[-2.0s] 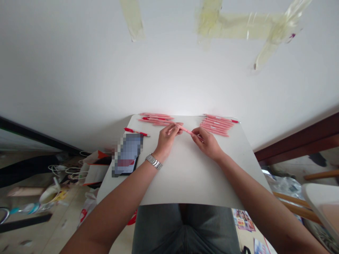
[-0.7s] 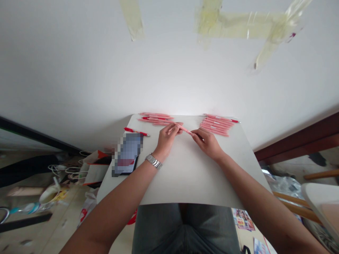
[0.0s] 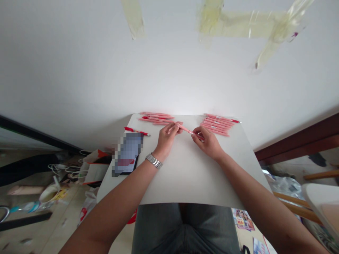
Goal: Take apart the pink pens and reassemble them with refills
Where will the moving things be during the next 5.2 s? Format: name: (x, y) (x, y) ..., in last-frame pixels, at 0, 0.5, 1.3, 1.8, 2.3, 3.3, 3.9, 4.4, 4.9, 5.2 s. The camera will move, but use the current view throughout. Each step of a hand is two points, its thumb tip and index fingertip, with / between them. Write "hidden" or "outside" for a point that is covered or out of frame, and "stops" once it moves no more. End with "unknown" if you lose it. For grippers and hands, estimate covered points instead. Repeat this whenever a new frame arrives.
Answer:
pink pen grip section: (182, 128) (180, 127) (176, 125) (175, 124) (174, 124) (179, 130) (176, 135) hidden hidden hidden
left hand: (179, 125)/(182, 125) (177, 123)/(181, 126) (173, 122)/(178, 126) (170, 120)/(175, 126) (169, 120)/(174, 126) (181, 126)/(179, 126) (181, 132)/(180, 130) (178, 132)/(178, 129) stops

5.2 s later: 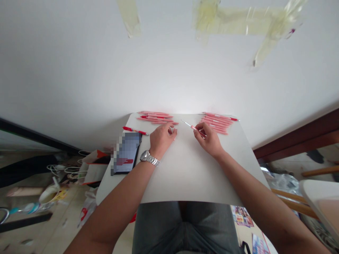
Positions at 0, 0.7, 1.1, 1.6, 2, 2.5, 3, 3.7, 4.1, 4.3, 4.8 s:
left hand: (176, 131)/(175, 128) (177, 124)/(179, 123) (180, 124)/(180, 124) (181, 125)/(179, 125) (181, 126)/(179, 126) (176, 122)/(175, 123) (172, 120)/(171, 122) (175, 122)/(172, 121) (177, 124)/(173, 121) (178, 125)/(175, 122) (178, 130)/(180, 127)

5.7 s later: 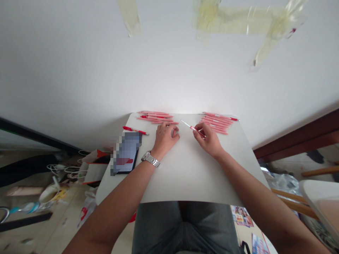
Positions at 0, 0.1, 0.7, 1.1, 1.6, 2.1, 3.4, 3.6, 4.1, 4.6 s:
left hand: (177, 134)/(179, 131) (177, 134)/(179, 131) (177, 135)/(179, 131) (177, 135)/(179, 131) (177, 134)/(179, 130) (176, 128)/(179, 126) (185, 128)/(183, 127) (185, 128)/(184, 127) (182, 126)/(182, 126) (178, 123)/(178, 123)

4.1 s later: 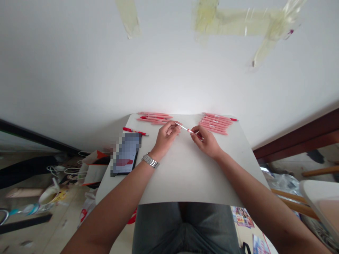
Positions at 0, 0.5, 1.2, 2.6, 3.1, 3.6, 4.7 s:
white pen refill: (184, 127) (181, 126) (177, 124) (180, 131) (182, 136) (184, 136) (186, 132)
left hand: (182, 127)/(181, 126) (178, 124)/(177, 124) (172, 120)/(171, 123) (178, 125)/(176, 126) (181, 127)/(177, 127) (184, 129)/(177, 129) (179, 125)/(176, 126)
right hand: (192, 135)/(192, 134) (192, 134)/(193, 134) (193, 134)/(194, 134) (196, 132)/(197, 132) (189, 138)/(191, 140) (188, 140)/(190, 143) (188, 139)/(193, 142)

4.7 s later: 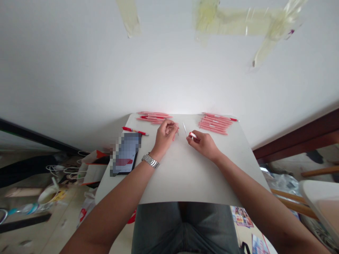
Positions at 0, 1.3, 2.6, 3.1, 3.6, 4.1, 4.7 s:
pink pen barrel with white clip: (194, 135) (195, 137) (191, 140) (189, 144) (188, 143) (187, 145) (186, 146)
white pen refill: (186, 132) (188, 135) (180, 141) (180, 141) (179, 140) (178, 138) (178, 136)
left hand: (179, 124)/(176, 125) (175, 123)/(173, 125) (176, 123)/(174, 125) (175, 123)/(174, 125) (175, 123)/(174, 125) (173, 124)/(173, 125) (171, 124)/(171, 124)
right hand: (188, 139)/(193, 142) (192, 139)/(196, 142) (188, 144)/(189, 142) (186, 151)/(185, 145) (187, 149)/(185, 144) (185, 149)/(183, 147) (184, 149)/(182, 147)

